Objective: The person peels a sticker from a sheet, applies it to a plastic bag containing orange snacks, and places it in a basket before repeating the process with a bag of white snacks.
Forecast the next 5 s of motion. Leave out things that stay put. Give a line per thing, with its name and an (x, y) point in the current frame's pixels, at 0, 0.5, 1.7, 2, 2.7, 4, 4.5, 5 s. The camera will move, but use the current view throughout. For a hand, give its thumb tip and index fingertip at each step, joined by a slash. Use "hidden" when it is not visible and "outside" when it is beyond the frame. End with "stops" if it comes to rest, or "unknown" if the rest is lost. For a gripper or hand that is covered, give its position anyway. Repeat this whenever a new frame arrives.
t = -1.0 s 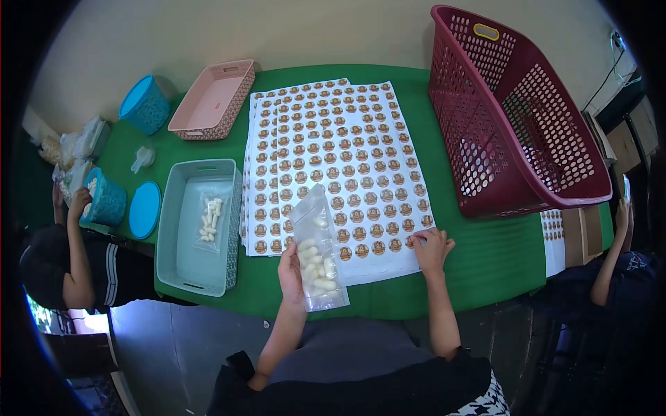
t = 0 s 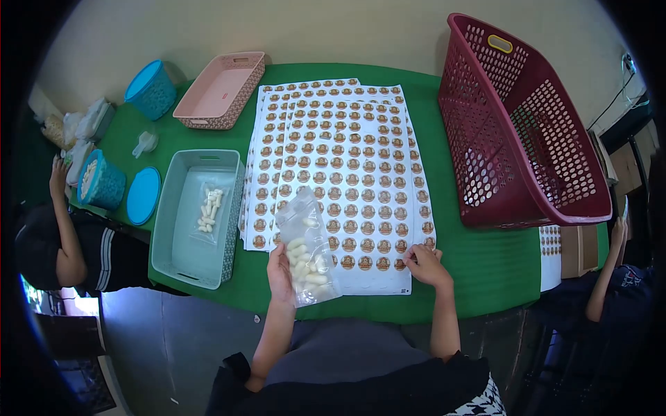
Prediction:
clear zip bag of white snacks: (307, 250) (345, 263) (354, 268) (357, 269) (357, 272) (356, 251) (351, 275) (350, 288)
round brown logo sticker: (402, 262) (400, 255) (357, 274) (361, 276) (358, 276) (355, 261) (347, 284) (346, 298)
left hand: (280, 245)/(298, 241) (312, 250)/(328, 249) (349, 271)/(346, 253) (363, 289)/(349, 253) (360, 283)/(347, 252) (341, 257)/(341, 255) (340, 243)/(341, 243) (345, 254)/(346, 258)
right hand: (407, 261)/(411, 258) (409, 255)/(416, 245) (365, 269)/(371, 255) (369, 269)/(377, 255) (365, 272)/(373, 254) (355, 262)/(354, 253) (344, 287)/(346, 274) (359, 261)/(353, 250)

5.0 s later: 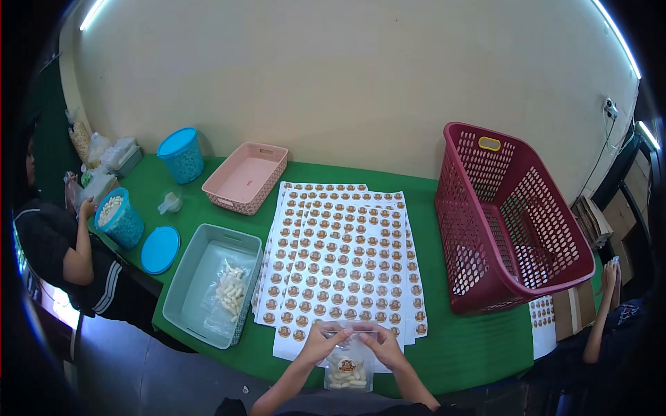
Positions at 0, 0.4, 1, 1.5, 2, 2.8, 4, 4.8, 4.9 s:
clear zip bag of white snacks: (350, 358) (349, 358) (349, 359) (351, 351) (352, 353) (360, 366) (360, 325) stops
round brown logo sticker: (347, 365) (349, 364) (349, 365) (350, 358) hidden hidden hidden (369, 339) (363, 338)
left hand: (348, 331)/(348, 335) (347, 333)/(351, 333) (344, 333)/(351, 335) (338, 330)/(331, 323) (377, 353)/(353, 316) (360, 349)/(361, 347) (348, 310)/(349, 305) (362, 303)/(361, 300) (355, 304)/(357, 302)
right hand: (359, 336)/(355, 328) (361, 333)/(358, 330) (364, 336)/(359, 334) (373, 333)/(365, 332) (367, 349)/(359, 334) (372, 349)/(367, 346) (392, 307)/(379, 309) (373, 306)/(373, 303) (373, 307)/(370, 304)

